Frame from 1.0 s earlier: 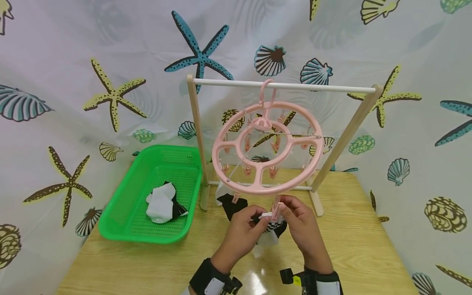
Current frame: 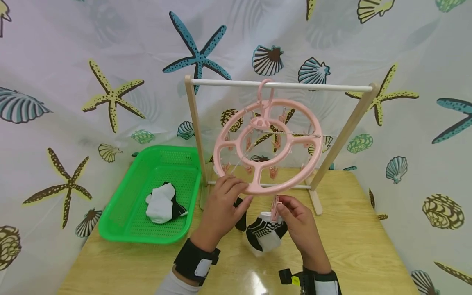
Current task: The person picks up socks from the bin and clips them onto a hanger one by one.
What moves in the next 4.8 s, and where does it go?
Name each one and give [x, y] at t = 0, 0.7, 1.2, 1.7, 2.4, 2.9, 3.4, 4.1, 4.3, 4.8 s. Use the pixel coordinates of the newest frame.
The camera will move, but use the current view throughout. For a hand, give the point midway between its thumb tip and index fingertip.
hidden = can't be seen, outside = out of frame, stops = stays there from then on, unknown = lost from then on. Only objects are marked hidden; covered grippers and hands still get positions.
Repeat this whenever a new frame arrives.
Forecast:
pink round clip hanger: [266, 145] [262, 144] [256, 144] [256, 146] [251, 146] stops
black and white patterned sock: [266, 233] [272, 228] [247, 217] stops
left hand: [252, 190] [250, 189] [245, 185] [242, 186] [240, 188] [238, 185] [236, 185] [238, 187] [238, 187] [235, 188]
right hand: [276, 199] [275, 196] [279, 199] [304, 187] [290, 171] [290, 172] stops

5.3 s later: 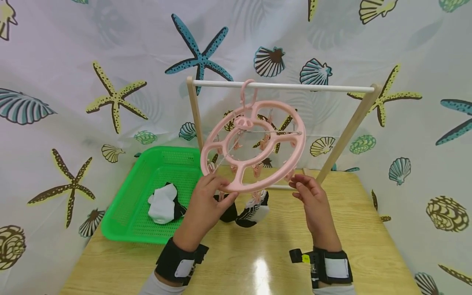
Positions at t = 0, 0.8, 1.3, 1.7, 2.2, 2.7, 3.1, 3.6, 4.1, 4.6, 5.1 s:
pink round clip hanger: [251, 144] [256, 148] [257, 148] [260, 148] [258, 149] [258, 147] [264, 145] stops
white sock: [162, 204] [162, 204] [162, 204] [162, 204] [162, 204] [162, 204] [162, 204] [164, 206] [170, 204] [172, 199] [187, 189]
left hand: [235, 189] [232, 187] [230, 185] [231, 185] [228, 186] [224, 182] [193, 177] [164, 185] [166, 191] [172, 183] [186, 177]
right hand: [294, 176] [286, 175] [280, 183] [283, 185] [281, 193] stops

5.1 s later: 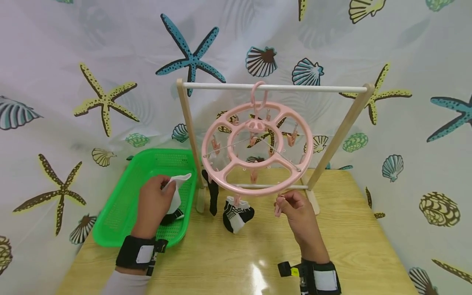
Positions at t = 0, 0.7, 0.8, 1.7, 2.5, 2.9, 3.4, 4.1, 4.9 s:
white sock: [174, 194] [231, 243] [240, 246] [265, 235] [261, 227] [258, 223] [263, 214] [254, 211] [254, 211]
left hand: [179, 180] [237, 229] [244, 232] [266, 215] [262, 209] [245, 195] [247, 185] [242, 181] [236, 181]
right hand: [277, 196] [275, 199] [276, 200] [275, 202] [272, 198] [272, 196] [272, 188] [275, 185] [294, 185]

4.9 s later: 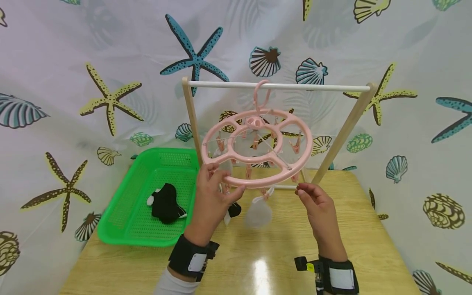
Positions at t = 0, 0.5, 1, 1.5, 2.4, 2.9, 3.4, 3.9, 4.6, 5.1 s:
left hand: [239, 181] [237, 180] [234, 181] [232, 182] [225, 178] [222, 174] [221, 172] [198, 163] [168, 189] [166, 190]
right hand: [297, 185] [303, 179] [296, 171] [291, 171] [287, 175] [285, 179] [286, 185] stops

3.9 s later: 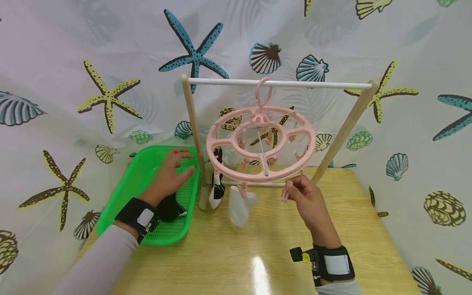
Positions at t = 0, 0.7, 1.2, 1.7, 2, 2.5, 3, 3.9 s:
black sock: [169, 207] [168, 202] [170, 202] [171, 201] [175, 196] [192, 188] [238, 222] [268, 216]
left hand: [198, 161] [168, 187] [165, 188] [169, 191] [177, 178] [193, 178] [236, 207] [270, 204]

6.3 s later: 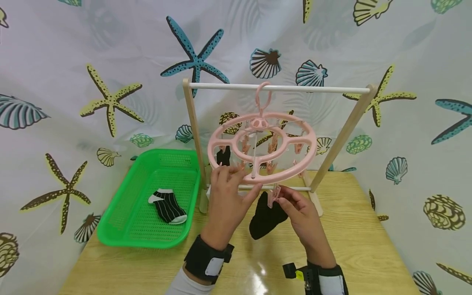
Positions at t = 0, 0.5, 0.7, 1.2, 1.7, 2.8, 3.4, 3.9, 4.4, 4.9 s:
left hand: [255, 178] [252, 173] [252, 174] [245, 175] [241, 177] [233, 172] [234, 169] [231, 167] [222, 161] [187, 167]
right hand: [278, 189] [288, 199] [292, 202] [297, 206] [304, 202] [290, 180] [286, 182] stops

